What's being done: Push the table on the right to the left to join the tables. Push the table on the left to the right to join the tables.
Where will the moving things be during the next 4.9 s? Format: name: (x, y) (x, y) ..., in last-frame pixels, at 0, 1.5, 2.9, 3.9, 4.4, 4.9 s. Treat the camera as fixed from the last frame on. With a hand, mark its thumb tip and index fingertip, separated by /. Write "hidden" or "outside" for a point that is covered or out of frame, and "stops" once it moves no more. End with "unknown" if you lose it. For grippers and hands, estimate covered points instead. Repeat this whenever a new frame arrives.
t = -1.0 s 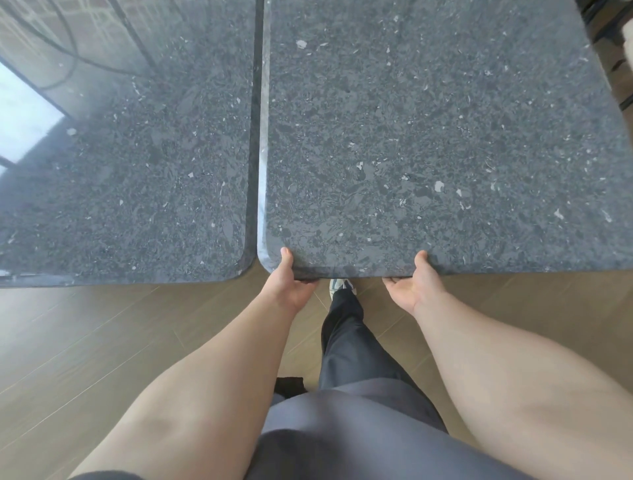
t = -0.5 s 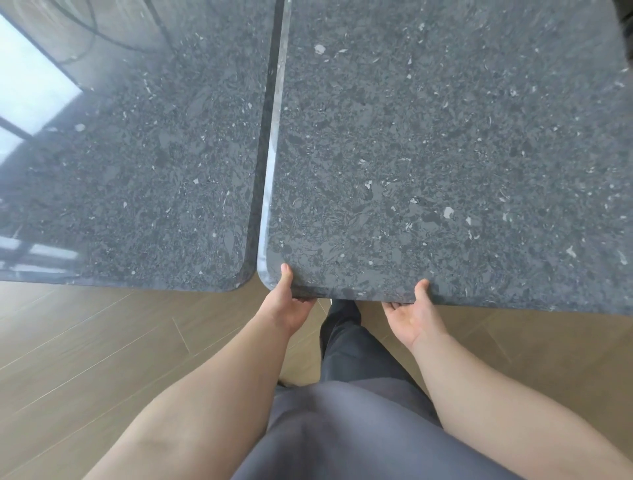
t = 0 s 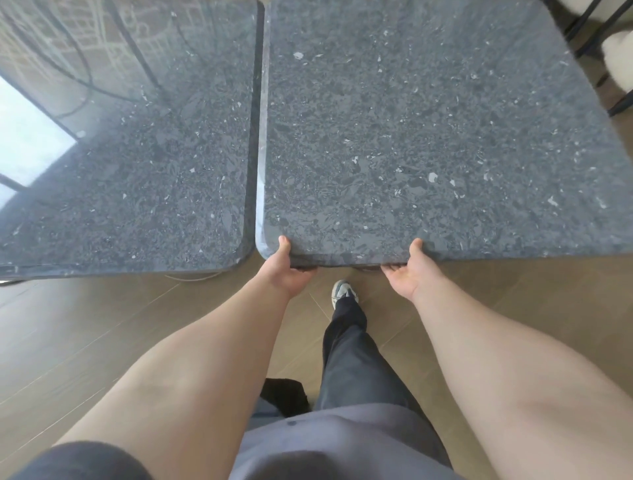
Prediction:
dark speckled stone-top square table: (425, 114) (407, 127) (407, 127) (407, 127) (407, 127) (414, 129)
left hand: (289, 231)/(303, 245) (253, 312)/(259, 305) outside outside outside (593, 143)/(582, 139)
right hand: (415, 237)/(394, 247) (351, 229)/(337, 235) outside outside outside/(620, 56) (554, 58)/(548, 79)

